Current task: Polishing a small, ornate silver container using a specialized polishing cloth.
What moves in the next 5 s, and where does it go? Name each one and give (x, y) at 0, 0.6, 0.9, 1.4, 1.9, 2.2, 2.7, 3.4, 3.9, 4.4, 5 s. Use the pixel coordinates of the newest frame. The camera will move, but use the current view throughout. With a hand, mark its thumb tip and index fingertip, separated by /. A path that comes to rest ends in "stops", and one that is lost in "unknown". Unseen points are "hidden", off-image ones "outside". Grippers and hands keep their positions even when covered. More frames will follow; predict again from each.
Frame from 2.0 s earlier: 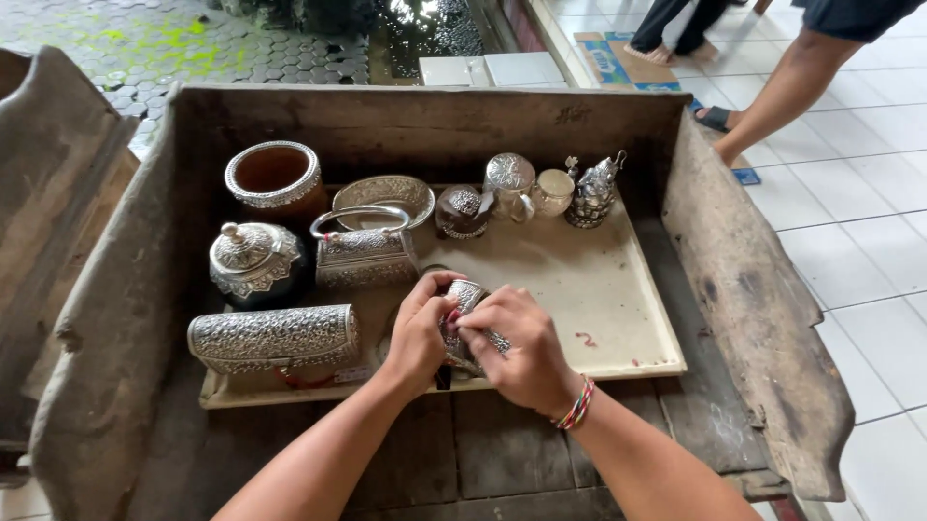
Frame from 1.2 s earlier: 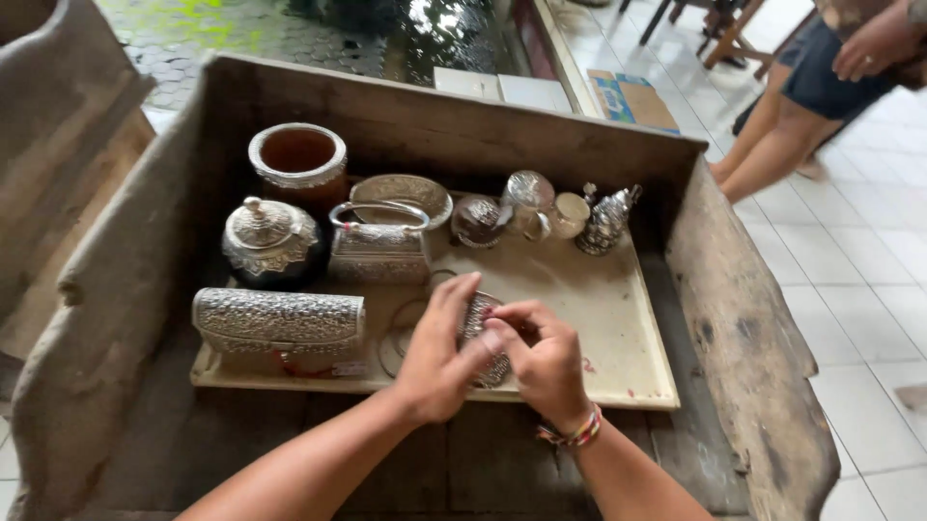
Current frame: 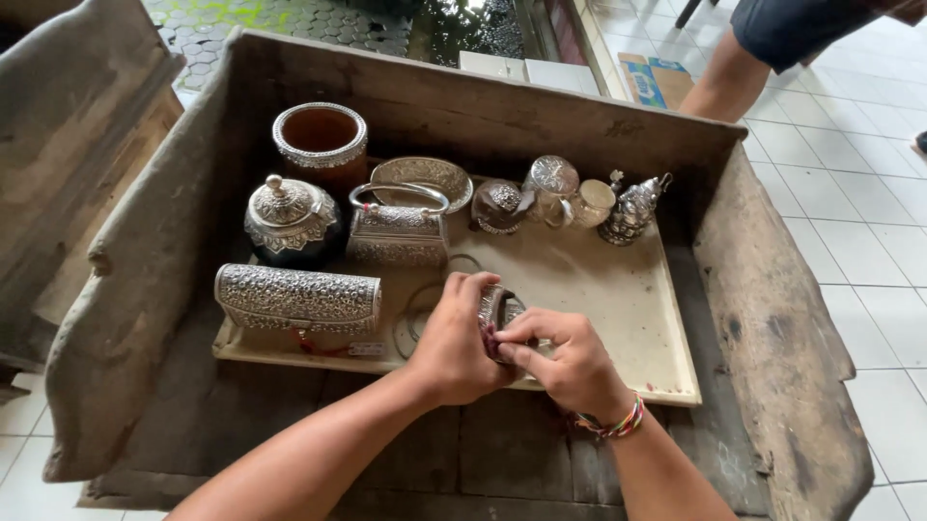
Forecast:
small ornate silver container: (500, 321) (513, 342) (514, 344) (513, 337) (506, 317) (502, 313) (512, 335) (511, 320) stops
small pink polishing cloth: (491, 337) (503, 302) (505, 301) (500, 319) (495, 337) (491, 334) (498, 312) (568, 277) (523, 296) hidden hidden
left hand: (505, 366)/(494, 279) (514, 378)/(510, 290) (514, 381)/(509, 294) (513, 375)/(507, 293) (510, 360)/(503, 284) (508, 349)/(492, 278) (516, 374)/(507, 290) (525, 365)/(495, 263) (516, 366)/(493, 256) (516, 369)/(507, 269) (509, 370)/(498, 277)
right hand: (499, 344)/(496, 344) (512, 307)/(507, 311) (509, 307)/(502, 313) (507, 318)/(497, 322) (504, 343)/(499, 343) (502, 338)/(497, 341) (506, 314)/(499, 318) (576, 276)/(578, 268) (534, 297)/(536, 292) (525, 319)/(514, 320) (513, 320)/(507, 317)

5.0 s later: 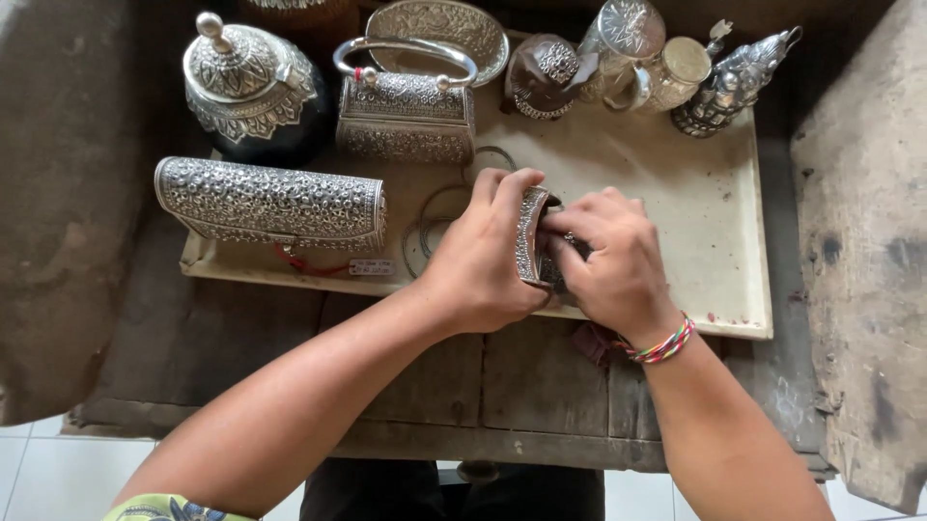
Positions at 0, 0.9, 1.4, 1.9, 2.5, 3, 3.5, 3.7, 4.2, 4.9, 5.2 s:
small ornate silver container: (539, 239) (540, 240) (539, 242) (533, 240) (528, 238) (525, 237) (523, 234) (521, 233) (519, 233) stops
right hand: (548, 235)/(542, 231) (571, 281)/(539, 256) (569, 282)/(540, 265) (543, 251)/(533, 243) (538, 245)/(534, 251) (550, 280)/(537, 279) (538, 295)/(531, 294) (523, 294)/(527, 280) (530, 287)/(530, 280) (519, 306)/(533, 294) (505, 325)/(539, 297)

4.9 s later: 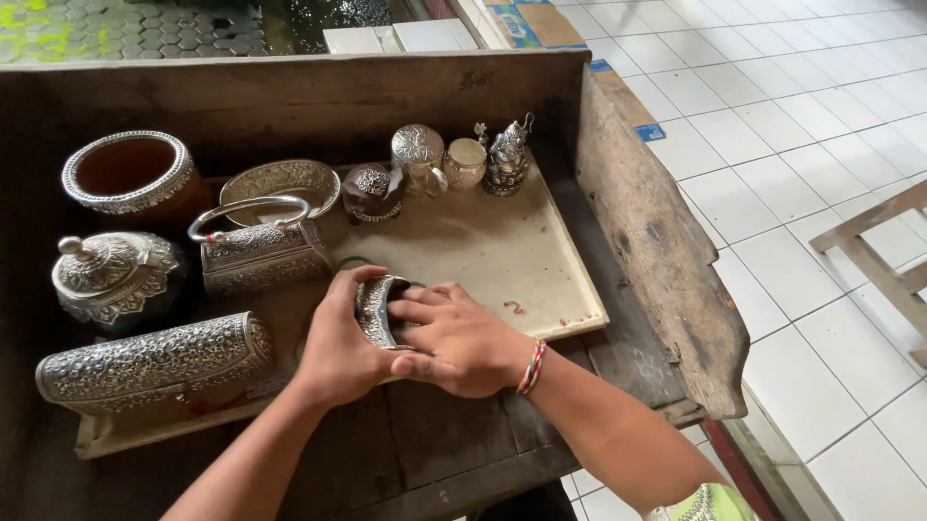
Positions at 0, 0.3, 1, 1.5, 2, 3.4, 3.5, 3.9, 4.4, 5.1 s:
small ornate silver container: (382, 313) (383, 312) (372, 294) (400, 334) (392, 295) (382, 305) (383, 311) (399, 305) (402, 325) (385, 327)
small pink polishing cloth: hidden hidden (448, 259) (391, 306) hidden (384, 303) (382, 290) (400, 290) (412, 288) (407, 298)
left hand: (416, 359)/(385, 269) (420, 356)/(387, 273) (384, 320)/(350, 257) (445, 371)/(378, 244) (351, 308)/(344, 244) (402, 336)/(394, 267) (402, 337)/(399, 267) (377, 306)/(393, 249) (422, 377)/(419, 295) (415, 375)/(399, 324)
right hand: (392, 368)/(416, 355) (386, 387)/(419, 355) (460, 259)/(447, 242) (416, 321)/(396, 318) (437, 302)/(414, 259) (392, 312)/(380, 306) (394, 289)/(385, 280) (412, 285)/(401, 281) (424, 281)/(413, 279) (422, 299)/(413, 291)

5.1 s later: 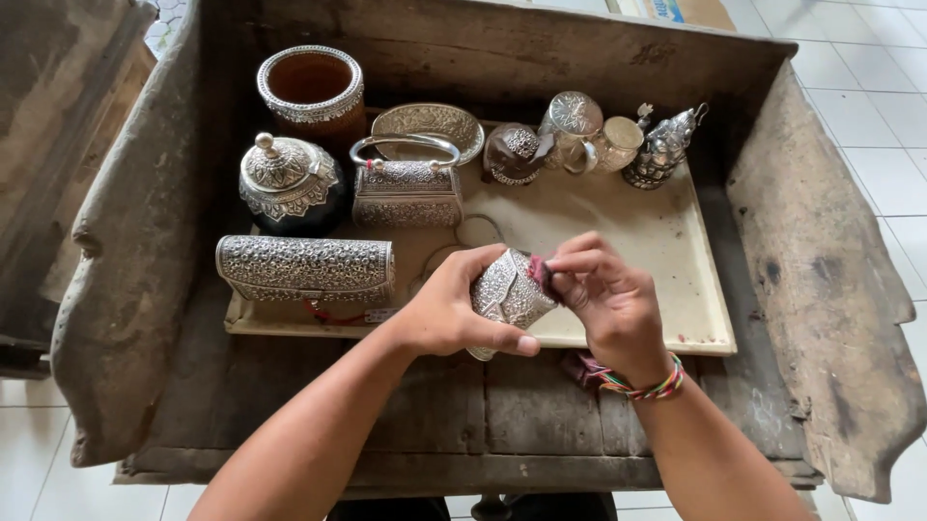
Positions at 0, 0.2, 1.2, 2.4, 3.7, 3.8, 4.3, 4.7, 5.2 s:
small ornate silver container: (511, 294) (506, 292) (502, 283) (518, 303) (520, 311) (519, 306) (512, 285) stops
small pink polishing cloth: (539, 271) (533, 282) (542, 275) (583, 273) (563, 253) (584, 244) (506, 315) (512, 293) (513, 291)
left hand: (534, 349)/(523, 294) (534, 336)/(521, 272) (525, 321)/(521, 252) (539, 342)/(538, 271) (532, 349)/(548, 287) (532, 342)/(544, 284) (526, 325)/(521, 267) (532, 312)/(518, 271) (537, 306)/(518, 277)
right hand: (556, 275)/(548, 265) (546, 284)/(539, 267) (556, 274)/(548, 270) (592, 273)/(588, 267) (569, 250)/(578, 245) (585, 246)/(593, 242) (516, 327)/(520, 327) (521, 295)/(524, 299) (520, 292)/(529, 306)

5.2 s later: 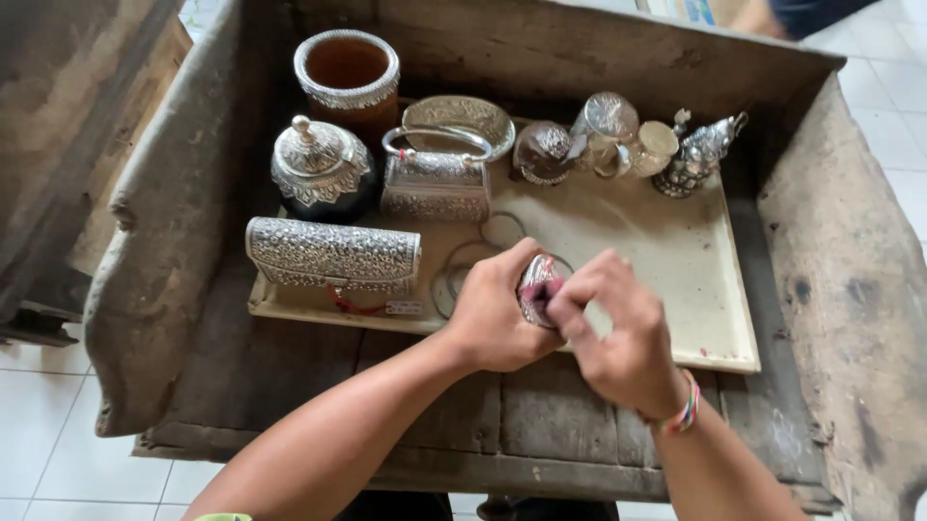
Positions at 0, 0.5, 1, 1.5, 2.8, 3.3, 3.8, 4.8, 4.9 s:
small ornate silver container: (540, 288) (543, 290) (543, 292) (547, 286) (549, 278) (555, 308) (548, 281) stops
small pink polishing cloth: (543, 294) (557, 277) (555, 281) (541, 308) (521, 301) (544, 252) (543, 300) (573, 279) (572, 269)
left hand: (563, 311)/(545, 280) (566, 322)/(549, 279) (569, 332)/(560, 281) (567, 331)/(567, 282) (570, 324)/(554, 288) (578, 344)/(565, 295) (569, 307)/(554, 279) (565, 322)/(559, 273) (569, 319)/(558, 267)
right hand: (550, 296)/(558, 310) (565, 271)/(569, 285) (566, 273)/(570, 289) (547, 308)/(555, 312) (540, 312)/(545, 305) (560, 245)/(571, 266) (553, 294)/(561, 303) (582, 273)/(579, 272) (589, 269)/(590, 262)

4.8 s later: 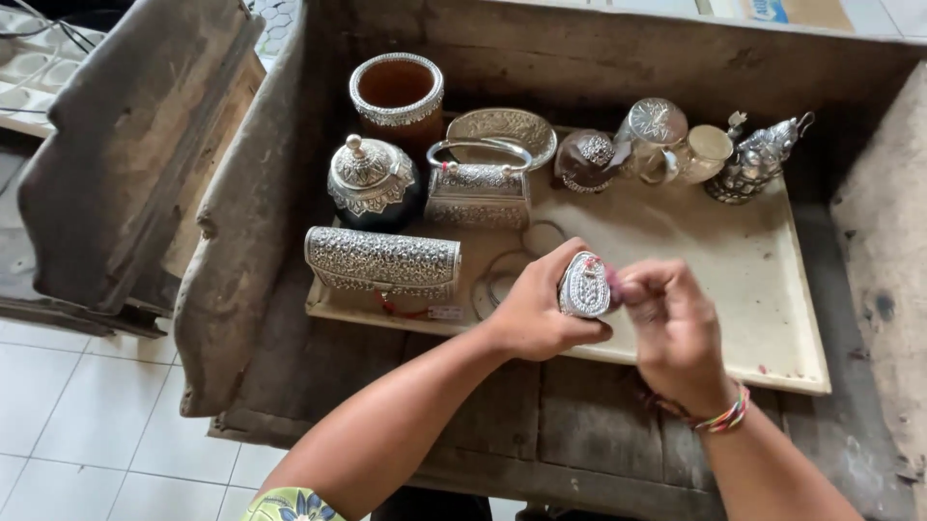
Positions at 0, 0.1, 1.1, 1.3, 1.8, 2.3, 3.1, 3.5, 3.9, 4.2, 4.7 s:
small pink polishing cloth: (614, 285) (613, 275) (607, 298) (593, 302) (591, 301) (590, 303) (593, 299) (584, 315) (586, 301) (594, 305) (592, 310)
left hand: (606, 328)/(600, 279) (609, 325)/(599, 273) (596, 278)/(618, 256) (566, 245)/(611, 233) (566, 251)/(560, 181) (563, 252)/(555, 184) (575, 255)/(617, 287) (573, 250)/(604, 285) (574, 252)/(602, 292) (574, 255)/(597, 295) (585, 235)/(609, 278)
right hand: (624, 279)/(621, 278) (632, 275)/(633, 268) (608, 291)/(602, 282) (599, 298)/(589, 286) (599, 303)/(589, 288) (598, 304)/(587, 285) (606, 298)/(607, 293) (597, 305)/(591, 309) (593, 299)/(597, 308) (604, 292)/(606, 306) (591, 316)/(595, 258)

